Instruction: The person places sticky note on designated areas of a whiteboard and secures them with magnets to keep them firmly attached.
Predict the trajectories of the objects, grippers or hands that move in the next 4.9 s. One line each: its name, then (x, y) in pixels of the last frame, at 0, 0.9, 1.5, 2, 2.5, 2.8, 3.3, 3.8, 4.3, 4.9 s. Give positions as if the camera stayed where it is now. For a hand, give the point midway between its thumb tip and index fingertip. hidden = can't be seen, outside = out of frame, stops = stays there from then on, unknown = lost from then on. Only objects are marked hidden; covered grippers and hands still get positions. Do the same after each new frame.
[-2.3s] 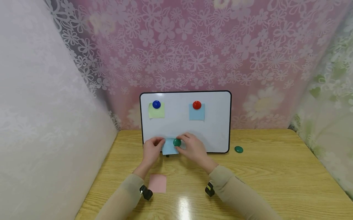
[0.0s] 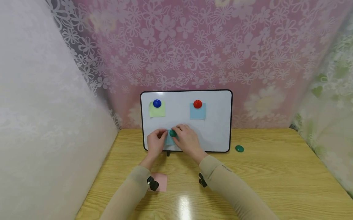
left hand: (171, 131) (171, 131) (170, 131) (169, 132) (168, 132) (168, 132) (168, 134) (168, 140) (170, 142) (174, 151)
right hand: (176, 133) (176, 133) (176, 133) (176, 133) (177, 133) (177, 134) (177, 135) (182, 138) (185, 143) (197, 153)

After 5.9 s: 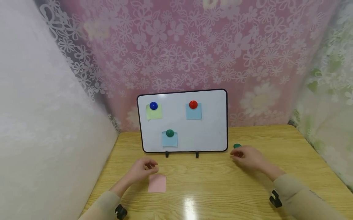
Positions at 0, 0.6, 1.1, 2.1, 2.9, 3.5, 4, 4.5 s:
left hand: (162, 167) (158, 173) (159, 175) (158, 177) stops
right hand: (234, 156) (244, 147) (241, 146) stops

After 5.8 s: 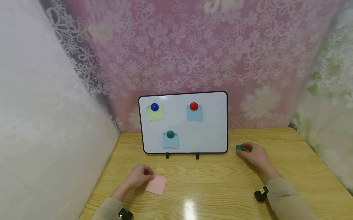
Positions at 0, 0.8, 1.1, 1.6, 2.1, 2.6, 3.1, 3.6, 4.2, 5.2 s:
pink sticky note: (156, 185) (158, 180) (158, 179) (159, 178) (165, 176) (172, 171) (176, 169) (182, 167) (191, 164) (200, 153)
green round magnet: (240, 148) (239, 147) (239, 147) (239, 148) (238, 146) (236, 146) (233, 146) (228, 146) (220, 147) (208, 145)
left hand: (158, 176) (159, 170) (159, 169) (161, 168) (165, 166) (170, 161) (174, 160) (180, 158) (189, 156) (200, 144)
right hand: (241, 148) (241, 147) (241, 147) (241, 148) (240, 146) (239, 146) (236, 146) (231, 145) (222, 148) (212, 146)

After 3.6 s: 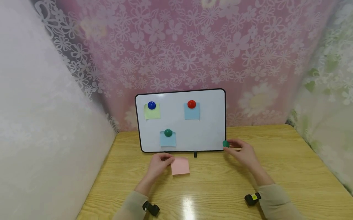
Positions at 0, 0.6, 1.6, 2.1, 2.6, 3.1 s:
pink sticky note: (180, 166) (189, 163) (199, 151) (197, 145) (195, 143) (194, 141)
green round magnet: (226, 144) (218, 145) (206, 143) (203, 140) (199, 138) (197, 135)
left hand: (178, 157) (187, 155) (198, 143) (197, 137) (196, 134) (195, 132)
right hand: (229, 144) (221, 146) (210, 144) (205, 141) (201, 138) (200, 136)

